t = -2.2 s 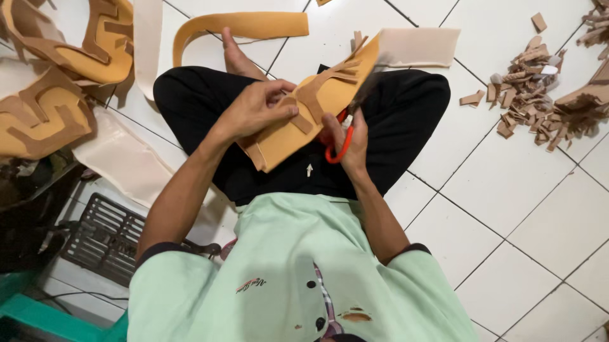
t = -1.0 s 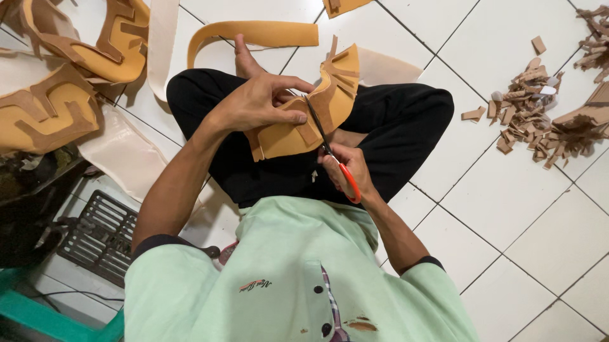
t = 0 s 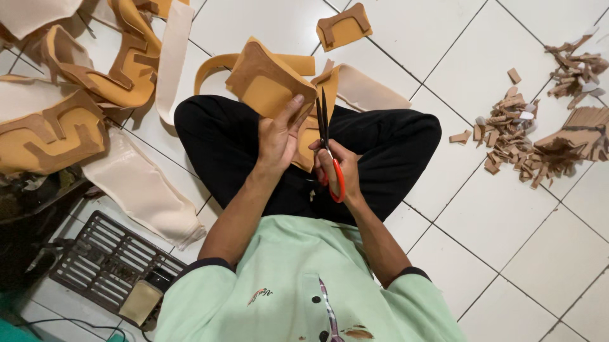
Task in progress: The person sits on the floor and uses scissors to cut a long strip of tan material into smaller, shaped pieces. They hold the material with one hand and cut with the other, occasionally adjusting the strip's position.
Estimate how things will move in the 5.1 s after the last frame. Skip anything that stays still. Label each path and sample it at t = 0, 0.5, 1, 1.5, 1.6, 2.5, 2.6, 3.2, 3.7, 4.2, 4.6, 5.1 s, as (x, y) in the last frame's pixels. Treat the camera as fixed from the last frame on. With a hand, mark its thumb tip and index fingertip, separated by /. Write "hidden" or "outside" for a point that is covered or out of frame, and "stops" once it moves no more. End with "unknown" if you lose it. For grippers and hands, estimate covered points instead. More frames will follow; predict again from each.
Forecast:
red-handled scissors: (327, 149) (325, 182) (306, 195) (295, 202) (293, 207) (275, 222) (273, 224) (288, 210) (277, 246) (244, 272) (234, 286) (239, 283)
tan strip with brown overlays: (324, 100) (324, 100) (324, 100) (324, 100) (324, 100) (324, 100) (324, 100) (253, 196) (223, 234) (199, 239) (192, 244) (200, 233)
tan piece with brown trim: (269, 81) (266, 111) (260, 128) (268, 154) (267, 160) (242, 200) (238, 203) (266, 132) stops
left hand: (297, 100)/(294, 85) (290, 147)/(291, 133) (269, 165)/(271, 145) (269, 173)/(272, 162) (261, 173)/(261, 152) (236, 201)/(243, 181) (232, 207)/(238, 187) (254, 200)/(235, 184) (205, 254)/(216, 217) (192, 246)/(201, 221) (189, 241)/(186, 222) (193, 229)/(194, 216)
right hand: (320, 149)/(312, 149) (324, 182)/(313, 184) (300, 198)/(298, 204) (289, 202)/(282, 205) (284, 208)/(279, 211) (269, 225)/(268, 228) (269, 229)/(270, 232) (290, 208)/(281, 214) (276, 248)/(268, 249) (241, 276)/(236, 272) (228, 293)/(225, 283) (242, 278)/(229, 283)

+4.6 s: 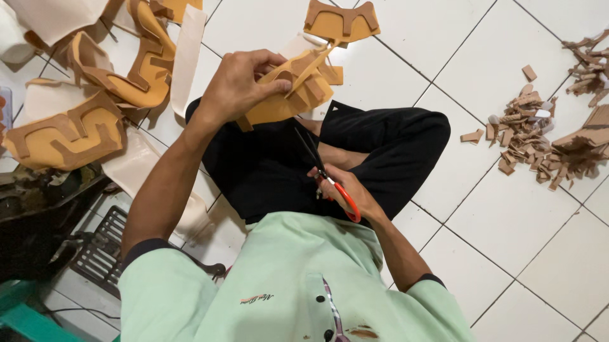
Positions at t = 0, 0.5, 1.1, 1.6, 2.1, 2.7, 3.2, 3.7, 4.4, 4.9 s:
red-handled scissors: (325, 177) (335, 171) (334, 188) (323, 172) (326, 175) (352, 163) (335, 160) (354, 162) (351, 168) (357, 177)
tan strip with brown overlays: (295, 87) (301, 82) (284, 101) (292, 126) (300, 136) (316, 113) stops
tan piece with brown trim: hidden hidden hidden hidden hidden (214, 26) (282, 99) (291, 94) (318, 128) (326, 137)
left hand: (290, 85)/(287, 61) (286, 87)/(288, 70) (276, 97)/(274, 82) (291, 124)/(293, 100) (303, 140)/(309, 117) (204, 59)/(194, 44) (309, 117)/(305, 103) (313, 117)/(313, 105) (328, 131)/(327, 123) (336, 139)/(333, 118)
right hand: (321, 182)/(312, 177) (341, 160)/(319, 174) (329, 202)/(336, 180) (319, 175)/(309, 169) (321, 176)/(315, 180) (352, 160)/(340, 172) (327, 160)/(321, 159) (351, 166)/(338, 165) (345, 172)/(337, 173) (348, 174)/(338, 183)

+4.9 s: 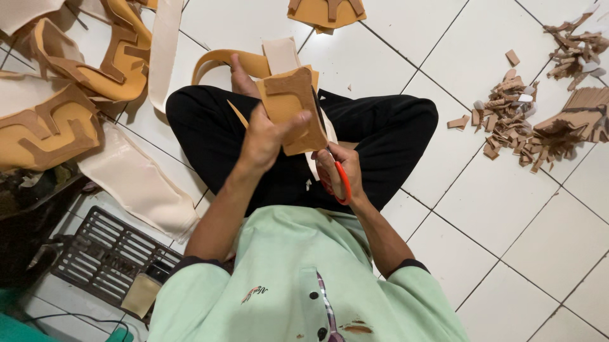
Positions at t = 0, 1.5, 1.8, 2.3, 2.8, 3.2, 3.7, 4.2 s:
red-handled scissors: (330, 154) (342, 159) (376, 148) (358, 161) (305, 163) (300, 162) (305, 157) (309, 162)
tan strip with brown overlays: (282, 55) (282, 55) (282, 55) (275, 71) (277, 119) (276, 125) (293, 133) (336, 161)
tan piece with brown trim: (292, 110) (289, 153) (310, 55) (300, 82) stops
left hand: (305, 114)/(302, 93) (302, 127)/(306, 107) (291, 54)/(265, 24) (290, 85)/(291, 78) (257, 116)/(233, 90) (275, 122)/(256, 102) (283, 134)/(278, 123) (277, 138)/(273, 122)
right hand: (320, 151)/(312, 161) (333, 160)/(333, 167) (376, 144)/(361, 154) (354, 159)/(343, 164) (298, 163)/(295, 170) (294, 162)/(287, 163) (301, 157)/(294, 166) (307, 167)/(301, 174)

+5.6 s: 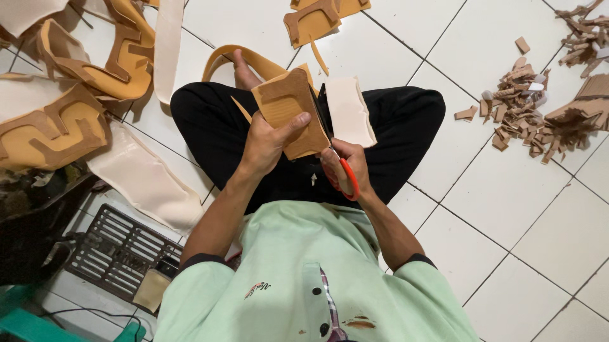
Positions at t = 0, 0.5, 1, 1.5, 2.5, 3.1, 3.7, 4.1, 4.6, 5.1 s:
red-handled scissors: (332, 150) (337, 147) (340, 147) (387, 147) (342, 141) (311, 142) (318, 163) (317, 176) (324, 184) (325, 182)
tan strip with brown overlays: (349, 112) (349, 112) (349, 112) (349, 112) (301, 79) (273, 90) (304, 96) stops
tan piece with brown trim: (289, 112) (305, 129) (287, 134) (303, 32) stops
tan piece with brown trim: hidden hidden hidden hidden hidden hidden (269, 134) (259, 140) (254, 139) (261, 142)
left hand: (304, 115)/(302, 101) (303, 104)/(302, 84) (299, 112)/(304, 93) (333, 131)/(338, 92) (298, 76)/(292, 66) (278, 89)/(274, 77) (287, 131)/(282, 115) (280, 144)/(276, 127) (277, 150)/(271, 133) (284, 154)/(281, 143)
right hand: (324, 149)/(319, 161) (323, 142)/(320, 150) (335, 148)/(331, 161) (373, 148)/(392, 143) (333, 139)/(332, 143) (303, 139)/(300, 151) (315, 165)/(308, 175) (311, 178)/(307, 179) (311, 191)/(315, 177) (312, 186)/(315, 185)

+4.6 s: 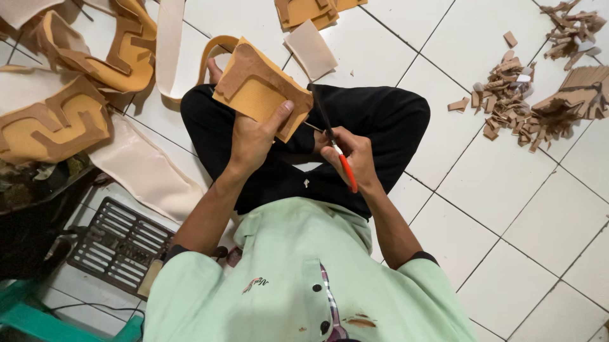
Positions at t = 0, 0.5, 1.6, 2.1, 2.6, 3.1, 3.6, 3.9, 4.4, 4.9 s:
red-handled scissors: (333, 144) (333, 146) (329, 145) (333, 145) (338, 129) (343, 129) (354, 140) (346, 145) (342, 126) (341, 119)
tan strip with brown overlays: (310, 50) (310, 50) (310, 50) (310, 50) (310, 50) (310, 50) (310, 50) (317, 54) (293, 57) (298, 109)
tan piece with brown trim: (263, 90) (268, 95) (289, 108) (300, 111) (304, 116) (282, 115) (311, 21) (314, 39) stops
left hand: (287, 103)/(279, 88) (294, 109)/(289, 100) (307, 113)/(305, 103) (296, 78)/(295, 62) (309, 86)/(310, 65) (305, 89)/(304, 59) (309, 9)/(271, 2) (315, 37)/(276, 12) (270, 51)/(277, 43) (317, 131)/(315, 123)
right hand: (321, 150)/(323, 140) (320, 149)/(322, 151) (322, 144)/(322, 157) (319, 143)/(316, 138) (330, 126)/(319, 123) (332, 130)/(334, 138) (350, 134)/(341, 148) (339, 144)/(337, 156) (343, 116)/(330, 134) (313, 118)/(324, 112)

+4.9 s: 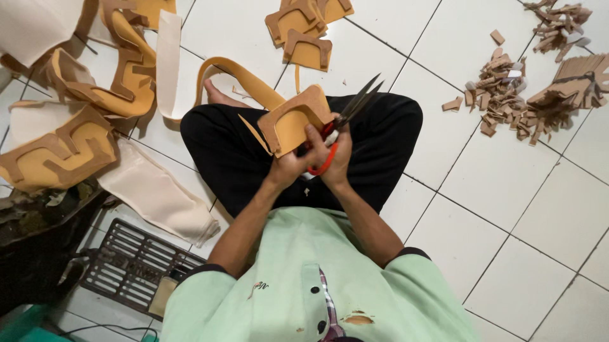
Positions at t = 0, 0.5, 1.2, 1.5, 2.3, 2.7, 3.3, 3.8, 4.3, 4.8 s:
red-handled scissors: (337, 125) (321, 147) (328, 154) (329, 161) (327, 159) (324, 152) (343, 142) (345, 110) (337, 111) (336, 109)
tan strip with brown overlays: (293, 119) (260, 107) (266, 103) (266, 106) (288, 132) (296, 140) (293, 81) (297, 1) stops
left hand: (315, 139)/(312, 131) (277, 108)/(212, 86) (291, 129)/(282, 103) (285, 120)/(282, 101) (283, 105)/(284, 87) (293, 118)/(296, 99) (271, 53)/(265, 31) (272, 81)/(275, 63) (246, 52)/(232, 37) (179, 97)/(161, 111)
right hand: (309, 127)/(320, 120) (315, 149)/(309, 152) (327, 162)/(318, 162) (323, 164)/(320, 172) (313, 160)/(311, 160) (320, 151)/(311, 161) (344, 139)/(333, 154) (342, 104)/(332, 119) (330, 106)/(326, 117) (329, 105)/(326, 117)

